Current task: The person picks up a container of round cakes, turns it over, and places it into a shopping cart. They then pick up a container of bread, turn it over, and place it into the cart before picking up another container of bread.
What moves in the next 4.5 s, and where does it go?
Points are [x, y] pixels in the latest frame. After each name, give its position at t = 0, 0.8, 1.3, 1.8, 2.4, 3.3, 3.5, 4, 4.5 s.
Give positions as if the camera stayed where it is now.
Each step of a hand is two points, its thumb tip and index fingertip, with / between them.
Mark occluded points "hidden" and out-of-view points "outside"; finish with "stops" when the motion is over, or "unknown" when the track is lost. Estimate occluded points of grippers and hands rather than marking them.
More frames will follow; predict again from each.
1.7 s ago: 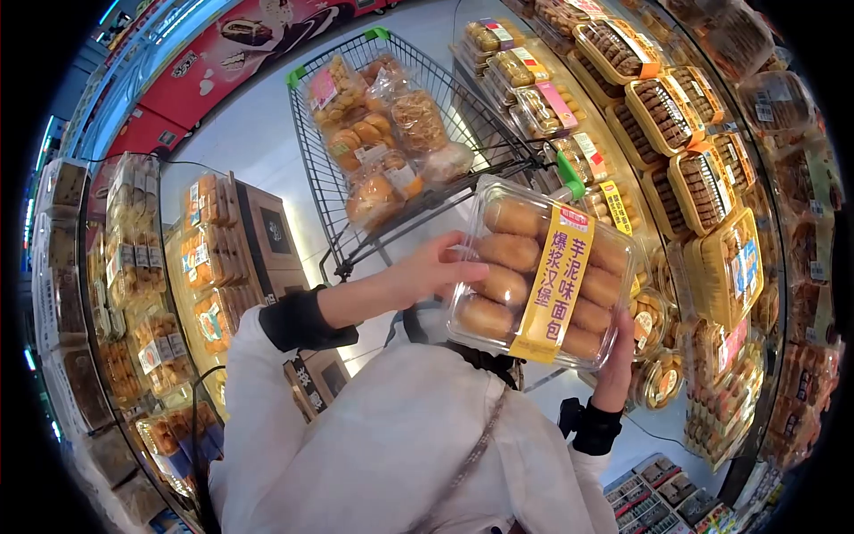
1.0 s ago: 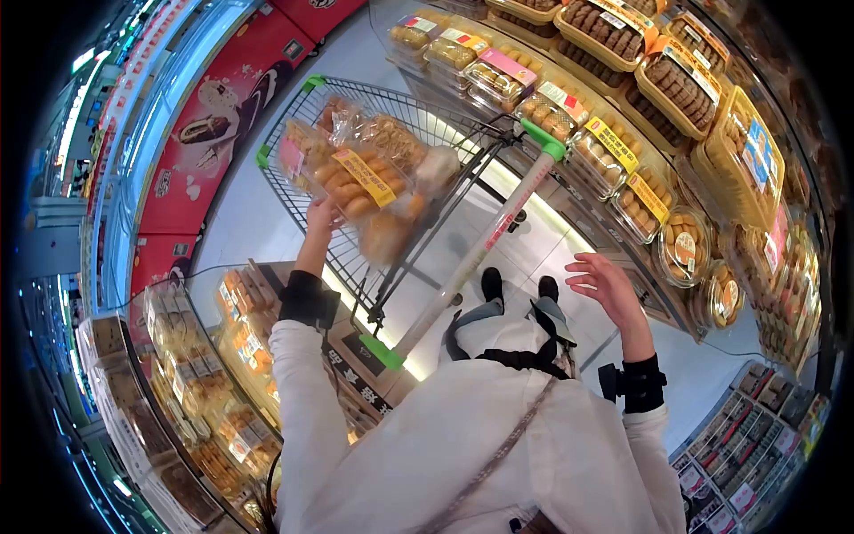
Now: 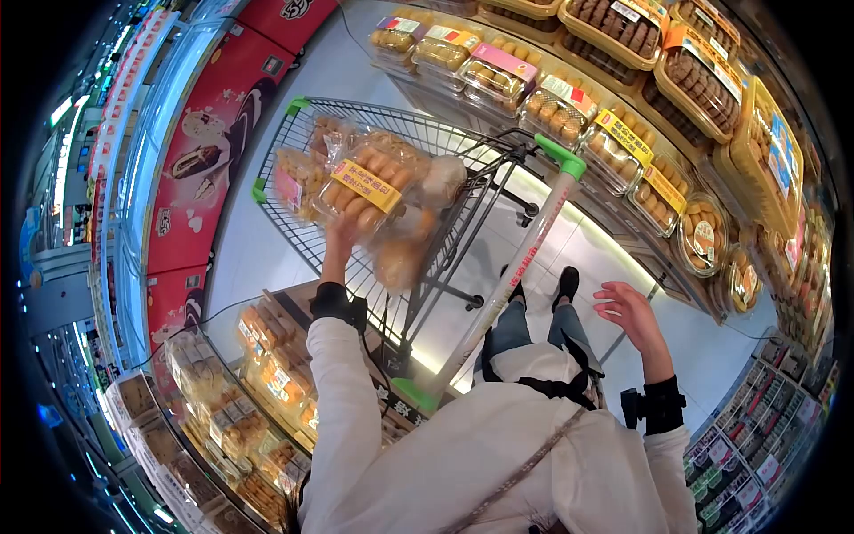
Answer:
clear box of taro buns with yellow and purple label: [366, 184] [293, 187] stops
left hand: [341, 212]/[347, 210] [286, 201]/[293, 191] [293, 191]/[300, 188] outside outside unknown
right hand: [621, 287]/[606, 287] [605, 269]/[591, 270] [602, 256]/[590, 259] unknown

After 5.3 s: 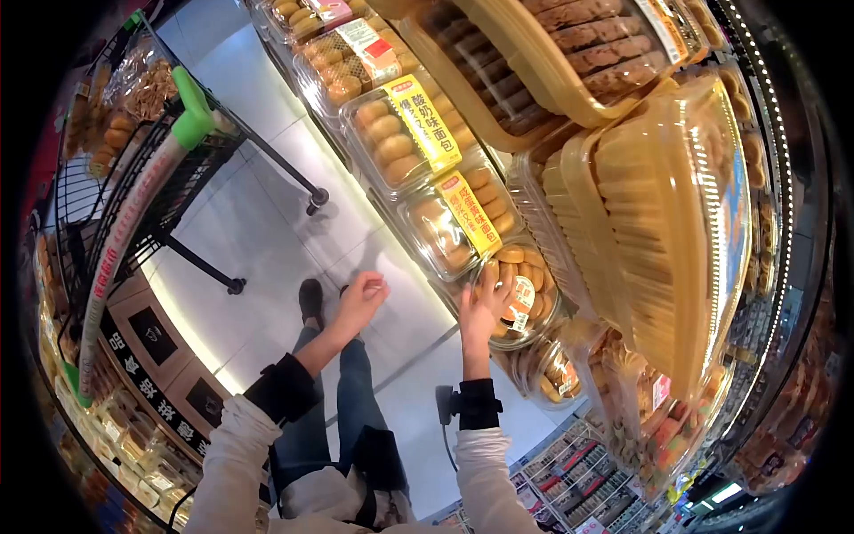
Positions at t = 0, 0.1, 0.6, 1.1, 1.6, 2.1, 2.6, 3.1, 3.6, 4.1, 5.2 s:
clear box of egg yolk buns with yellow and red label: [462, 218] [462, 218] [462, 218] [462, 218] [445, 229] [375, 279] [323, 293] [306, 286] [299, 285] [304, 307] [130, 464]
left hand: [386, 290]/[379, 279] [401, 273]/[391, 262] [429, 237]/[415, 237] [426, 247]/[413, 249] [414, 246]/[399, 235] [323, 290]/[325, 269] [252, 306]/[262, 271] [224, 297]/[243, 264] [215, 288]/[235, 262] [256, 419]/[242, 364] unknown
right hand: [471, 287]/[488, 268] [469, 280]/[486, 259] [475, 277]/[490, 257] [474, 278]/[492, 257] [481, 274]/[498, 255] [463, 274]/[462, 261] [384, 284]/[388, 251] [367, 277]/[372, 249] [357, 278]/[366, 246] [396, 319]/[395, 284] outside/[208, 496]

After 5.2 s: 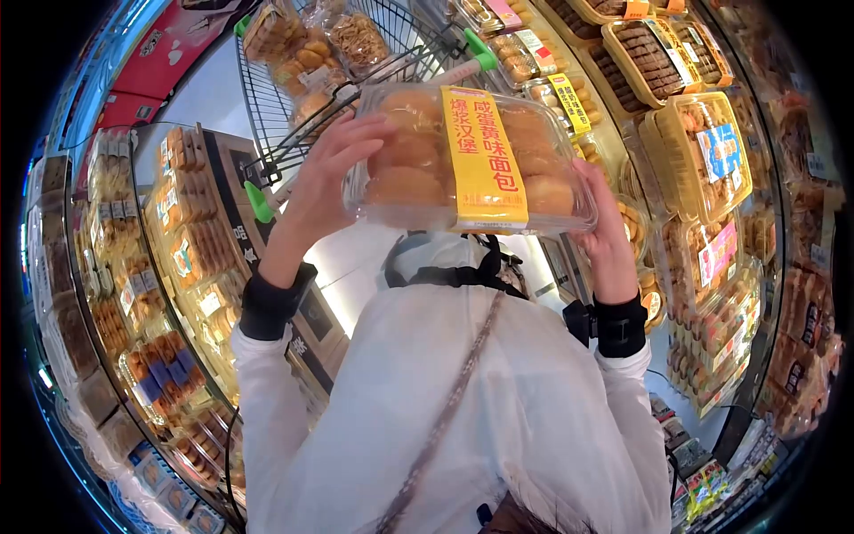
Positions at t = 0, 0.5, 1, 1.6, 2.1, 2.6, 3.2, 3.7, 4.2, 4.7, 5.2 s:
clear box of egg yolk buns with yellow and red label: [476, 158] [427, 132] [378, 148] [367, 172] [338, 178] [353, 173] [354, 166] [359, 161] [370, 157] [386, 148] [385, 158]
left hand: [388, 187]/[386, 145] [349, 150]/[334, 113] [304, 177]/[283, 102] [290, 207]/[275, 130] [281, 212]/[268, 137] [283, 208]/[262, 140] [290, 201]/[261, 137] [299, 196]/[268, 134] [301, 189]/[279, 119] [310, 131]/[325, 110] [308, 143]/[325, 120]
right hand: [579, 160]/[549, 160] [546, 120]/[513, 126] [463, 183]/[496, 106] [444, 216]/[478, 157] [453, 211]/[498, 122] [355, 222]/[346, 166] [379, 212]/[367, 162] [418, 200]/[452, 129] [445, 218]/[486, 144] [474, 159]/[491, 137] [479, 156]/[489, 143]

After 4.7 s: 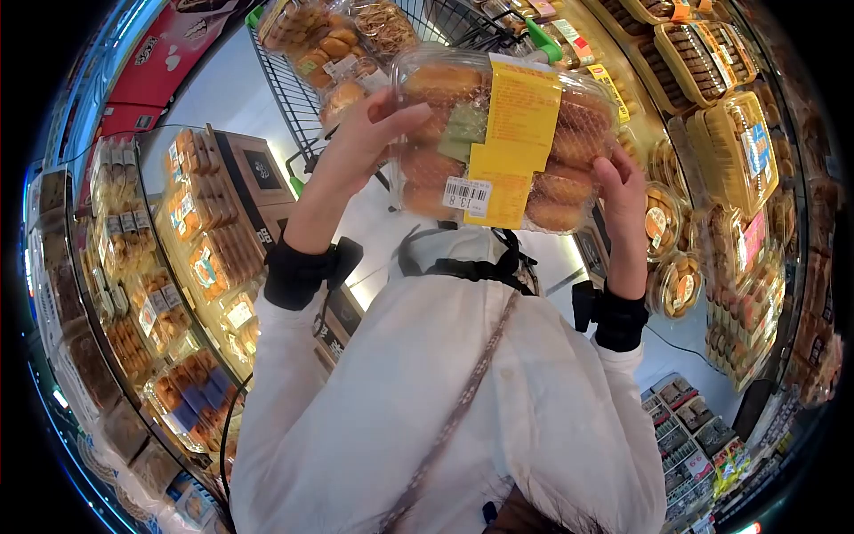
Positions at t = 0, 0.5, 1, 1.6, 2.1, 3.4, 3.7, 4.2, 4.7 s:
clear box of egg yolk buns with yellow and red label: [503, 140] [502, 151] [503, 149] [504, 149] [514, 153] [515, 171] [510, 164] [524, 143] [486, 143]
left hand: [423, 114]/[424, 92] [419, 128]/[424, 104] [419, 126]/[421, 101] [425, 125]/[426, 99] [420, 192]/[399, 88] [412, 221]/[403, 133] [426, 225]/[446, 189] [389, 144]/[381, 83] [384, 149]/[399, 137]
right hand: [593, 159]/[593, 135] [598, 156]/[590, 141] [599, 158]/[590, 141] [603, 159]/[595, 141] [593, 226]/[620, 152] [633, 158]/[592, 141] [615, 152]/[567, 148] [621, 170]/[580, 147] [583, 153]/[557, 112]

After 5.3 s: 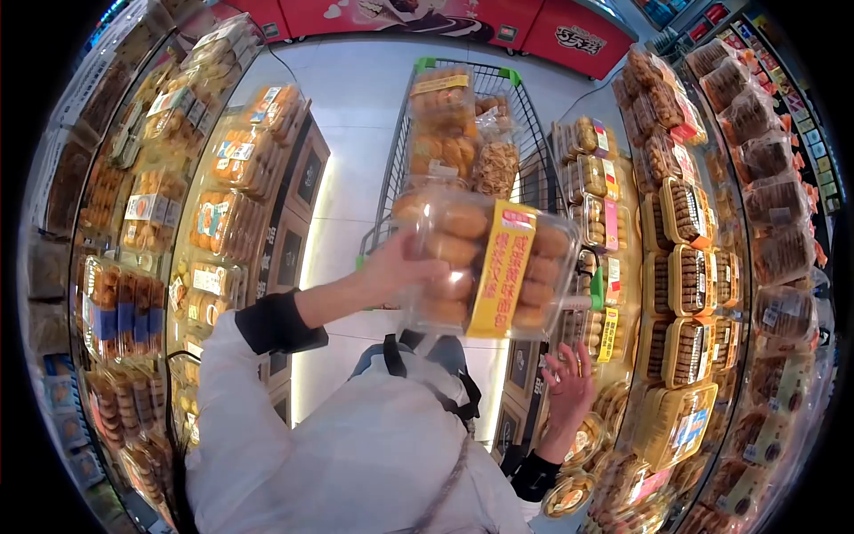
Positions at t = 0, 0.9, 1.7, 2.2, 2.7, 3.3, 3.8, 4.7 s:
clear box of egg yolk buns with yellow and red label: [491, 267] [435, 145] [433, 162] [433, 163] [449, 153] [447, 168] stops
wire shopping cart with green corners: [471, 180] [465, 194] [469, 190] [473, 195] [484, 200] [476, 200] [476, 207] [495, 220]
left hand: [442, 264]/[437, 231] [434, 127]/[439, 104] [438, 144]/[454, 128] [436, 139]/[445, 123] [450, 135]/[455, 116] [437, 308]/[441, 286] [434, 300]/[420, 298] [422, 312]/[415, 298]
right hand: [593, 374]/[580, 344] [561, 274]/[561, 264] [561, 271]/[561, 264] [562, 272]/[562, 266] [565, 275]/[566, 271] [553, 302]/[558, 306] [540, 319]/[547, 316] [525, 332]/[536, 324]

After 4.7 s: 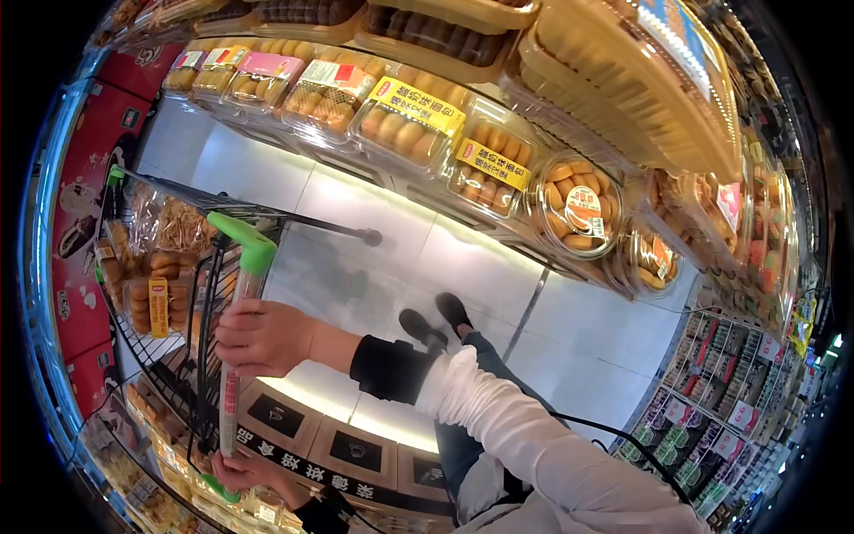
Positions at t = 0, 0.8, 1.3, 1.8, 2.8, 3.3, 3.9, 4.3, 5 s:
clear box of yogurt buns with yellow and blue label: [410, 116] [410, 116] [410, 116] [411, 116] [404, 224] [455, 266] [394, 302] [408, 299] [388, 331]
wire shopping cart with green corners: [173, 294] [197, 284] [190, 294] [187, 296] [189, 306] stops
left hand: [222, 461]/[215, 451] [215, 448]/[208, 440] [212, 448]/[207, 440] [220, 449]/[209, 443] [420, 287]/[378, 279] [440, 348]/[393, 321] [363, 349]/[348, 323] [329, 346]/[302, 335] [366, 372]/[329, 345]
right hand: [240, 370]/[227, 351] [229, 338]/[215, 315] [450, 161]/[455, 159] [440, 141]/[441, 146] [463, 267]/[457, 253] [512, 213]/[477, 219] [449, 256]/[439, 222] [440, 248]/[431, 234] [438, 256]/[421, 237]

